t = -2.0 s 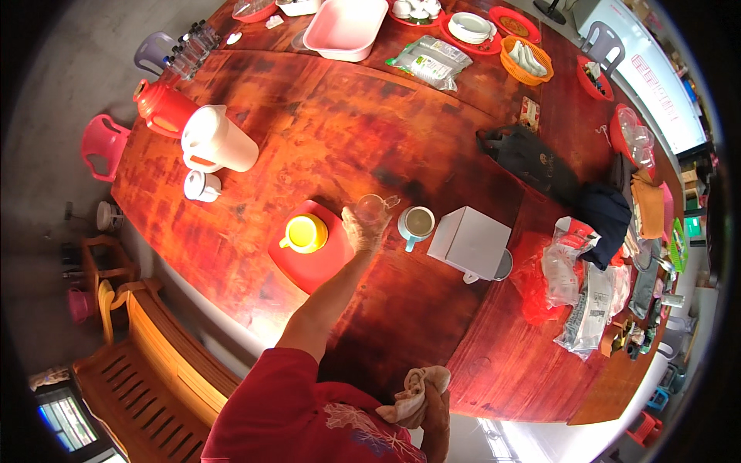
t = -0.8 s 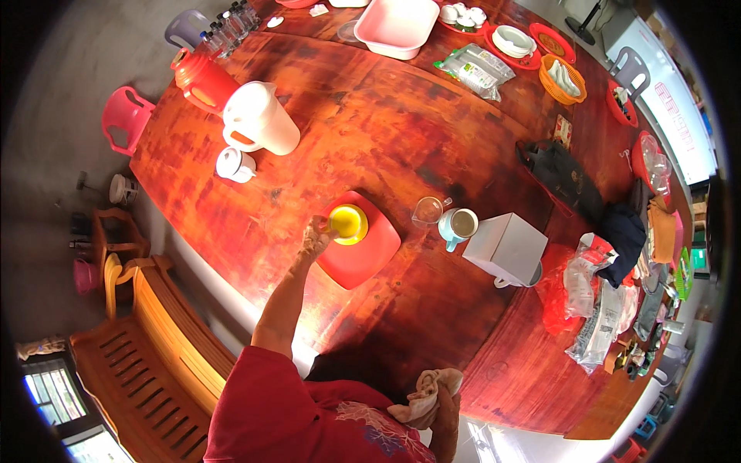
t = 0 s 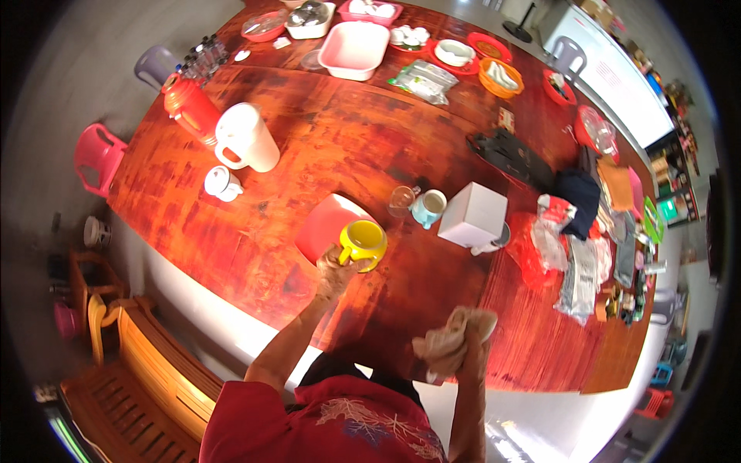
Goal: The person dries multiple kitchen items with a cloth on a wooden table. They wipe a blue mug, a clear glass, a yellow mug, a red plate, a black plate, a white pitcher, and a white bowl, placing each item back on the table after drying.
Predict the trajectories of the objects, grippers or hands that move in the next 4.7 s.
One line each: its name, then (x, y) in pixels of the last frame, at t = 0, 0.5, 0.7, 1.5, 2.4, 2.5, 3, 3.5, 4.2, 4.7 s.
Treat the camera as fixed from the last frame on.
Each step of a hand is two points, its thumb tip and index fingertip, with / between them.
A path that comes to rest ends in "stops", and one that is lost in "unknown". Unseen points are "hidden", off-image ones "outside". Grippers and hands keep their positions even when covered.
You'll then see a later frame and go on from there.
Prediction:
yellow mug: (364, 244) (376, 327) (387, 330) (386, 355) (389, 395) (388, 403) (394, 405) (399, 406) (374, 405) (347, 443)
off-white drying cloth: (453, 341) (407, 328) (434, 304) (427, 333) (433, 340) (431, 343) (367, 362) (382, 336) (397, 362) (368, 422)
left hand: (368, 264)/(350, 257) (400, 359)/(399, 349) (399, 366)/(398, 361) (362, 373)/(372, 382) (357, 406)/(350, 405) (357, 421)/(341, 391) (375, 364)/(378, 349) (369, 416)/(360, 417) (365, 427)/(377, 413) (346, 446)/(365, 435)
right hand: (470, 325)/(460, 320) (404, 319)/(417, 289) (437, 281)/(446, 261) (408, 342)/(416, 311) (413, 349)/(415, 328) (412, 352)/(414, 331) (355, 376)/(355, 354) (388, 360)/(378, 346) (386, 381)/(382, 357) (362, 430)/(354, 399)

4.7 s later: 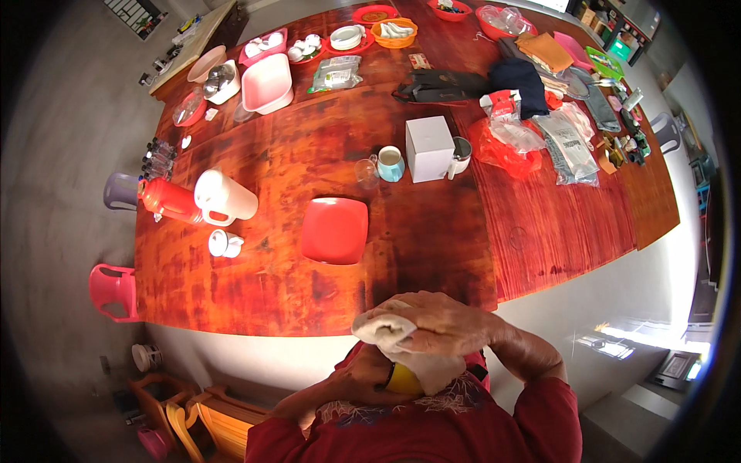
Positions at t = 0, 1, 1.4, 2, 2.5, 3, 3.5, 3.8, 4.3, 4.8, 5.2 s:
yellow mug: (404, 380) (418, 350) (425, 358) (415, 354) (390, 287) (404, 308) (400, 329) (385, 311) (410, 274) (393, 265) (400, 240)
off-white drying cloth: (397, 338) (455, 309) (407, 300) (451, 341) (431, 262) (420, 247) (416, 256) (421, 272) (375, 289) (410, 293) (420, 269)
left hand: (410, 387)/(419, 366) (418, 392)/(430, 368) (420, 396)/(430, 374) (420, 381)/(423, 365) (340, 277)/(386, 261) (370, 322)/(381, 291) (368, 312)/(388, 309) (344, 284)/(380, 283) (366, 288)/(374, 272) (362, 267)/(383, 256) (396, 249)/(407, 243)
right hand: (396, 348)/(374, 321) (457, 317)/(443, 309) (412, 302)/(398, 299) (453, 376)/(436, 358) (422, 284)/(417, 257) (442, 240)/(410, 240) (427, 242)/(410, 243) (417, 293)/(409, 273) (386, 326)/(370, 308) (413, 312)/(406, 298) (418, 297)/(410, 275)

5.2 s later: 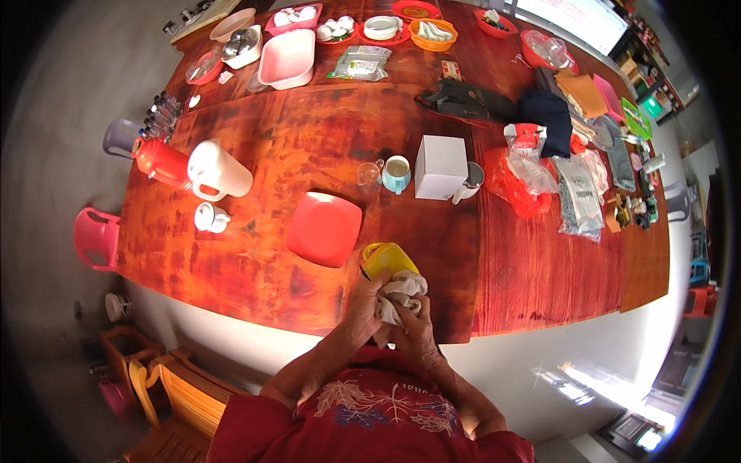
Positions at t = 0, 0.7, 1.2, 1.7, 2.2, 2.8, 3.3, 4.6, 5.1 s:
yellow mug: (387, 263) (333, 190) (337, 171) stops
square red plate with black underside: (324, 229) (324, 229) (324, 229) (324, 229) (324, 229) (322, 236) (369, 258) (344, 276) (369, 264)
off-white drying cloth: (401, 299) (449, 312) (448, 308) (446, 310) (436, 312) (424, 322) (372, 267) (399, 221) (371, 325)
left hand: (382, 271)/(394, 265) (351, 205)/(342, 194) (351, 187)/(347, 179) (356, 189)/(350, 180) (304, 233)/(277, 237) (297, 258)/(299, 260) (316, 272)/(339, 262) (264, 280)/(294, 263) (286, 264)/(313, 250)
right hand: (392, 325)/(389, 302) (456, 312)/(452, 298) (454, 303)/(450, 294) (452, 302)/(447, 295) (442, 307)/(438, 297) (432, 312)/(427, 300) (367, 299)/(359, 277) (382, 239)/(393, 207) (385, 323)/(390, 298)

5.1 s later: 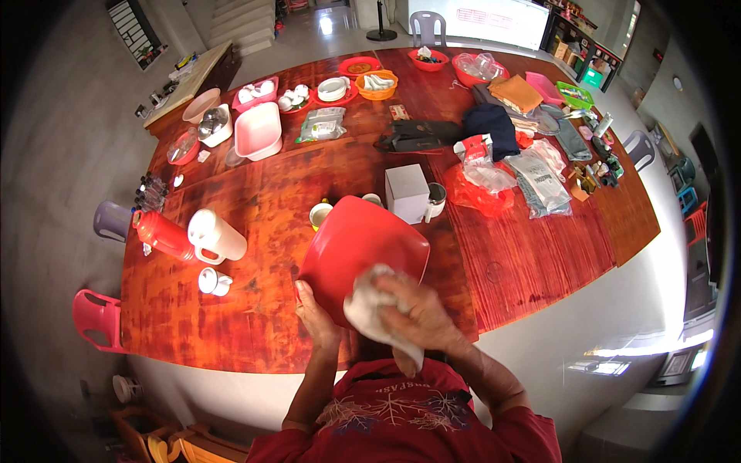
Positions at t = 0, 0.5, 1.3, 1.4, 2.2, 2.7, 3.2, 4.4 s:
square red plate with black underside: (364, 260) (389, 278) (454, 297) (459, 288) (435, 288) (418, 259) (404, 264) (409, 284)
off-white drying cloth: (376, 307) (397, 266) (434, 257) (401, 268) (441, 253) (382, 287) (448, 262) (468, 317)
left hand: (296, 284)/(316, 274) (328, 284)/(349, 274) (375, 277)/(388, 277) (366, 275)/(395, 274) (360, 279)/(375, 280) (335, 268)/(361, 265) (329, 269)/(353, 260) (342, 276)/(349, 271)
right hand: (388, 304)/(385, 278) (391, 300)/(393, 279) (424, 281)/(428, 259) (400, 299)/(395, 278) (430, 277)/(432, 257) (383, 321)/(376, 307) (437, 281)/(438, 265) (455, 304)/(453, 293)

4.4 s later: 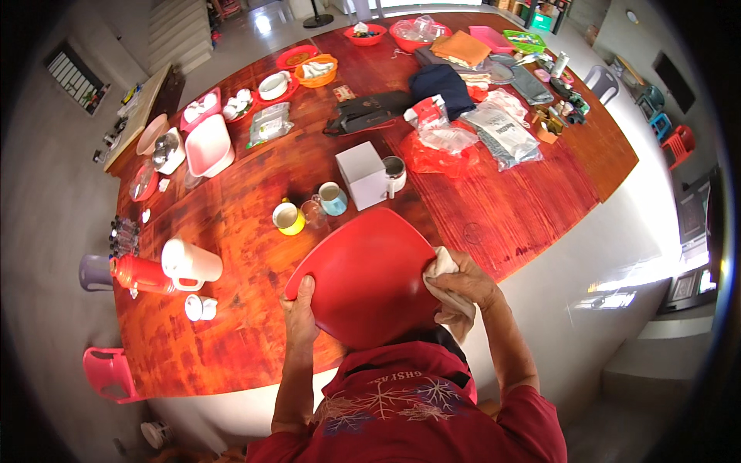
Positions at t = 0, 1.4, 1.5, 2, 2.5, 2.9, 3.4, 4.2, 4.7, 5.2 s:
square red plate with black underside: (365, 278) (358, 273) (362, 282) (386, 281) (344, 288) (371, 291) (352, 289) (347, 317) (340, 307) (327, 265)
off-white drying cloth: (448, 292) (384, 306) (397, 280) (333, 297) (408, 275) (391, 270) (406, 260) (364, 281) (333, 270) (384, 265)
left hand: (306, 278)/(314, 270) (346, 317)/(345, 293) (356, 327)/(349, 295) (369, 342)/(357, 308) (341, 342)/(333, 308) (372, 342)/(361, 303) (351, 349)/(344, 314) (330, 351)/(320, 311) (342, 342)/(325, 310) (324, 310)/(313, 288)
right hand: (431, 282)/(427, 269) (384, 327)/(372, 317) (393, 283)/(385, 272) (326, 331)/(314, 308) (406, 264)/(411, 239) (375, 291)/(372, 264) (401, 234)/(406, 213) (339, 283)/(334, 250) (315, 280)/(307, 248) (378, 285)/(388, 259)

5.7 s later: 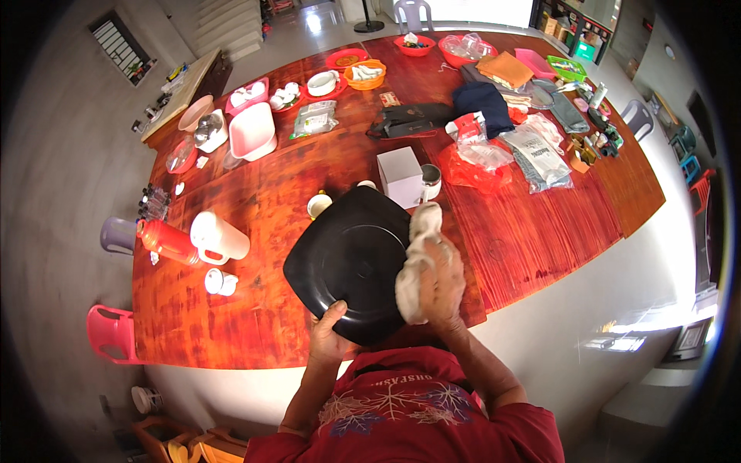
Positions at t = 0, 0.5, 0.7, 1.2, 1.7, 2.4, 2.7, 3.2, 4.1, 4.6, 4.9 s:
square red plate with black underside: (355, 265) (363, 295) (381, 307) (368, 302) (349, 276) (319, 263) (326, 259) (340, 253) (333, 265) (291, 240) (290, 232)
off-white drying cloth: (419, 262) (396, 258) (384, 265) (399, 258) (374, 304) (434, 307) (434, 301) (443, 296) (446, 298) (410, 316) (391, 323)
left hand: (345, 306)/(335, 280) (369, 327)/(362, 303) (381, 333)/(375, 314) (378, 322)/(375, 305) (350, 295)/(353, 287) (344, 283)/(337, 264) (353, 288)/(348, 269) (370, 265)/(358, 251) (336, 304)/(340, 305) (303, 271)/(305, 272) (304, 257)/(307, 260)
right hand: (424, 264)/(427, 241) (384, 264)/(387, 238) (373, 266)/(366, 245) (386, 257)/(389, 231) (379, 324)/(371, 307) (436, 292)/(430, 291) (434, 286)/(428, 287) (444, 282)/(438, 284) (445, 284)/(438, 286) (410, 302)/(404, 303) (391, 306)/(389, 308)

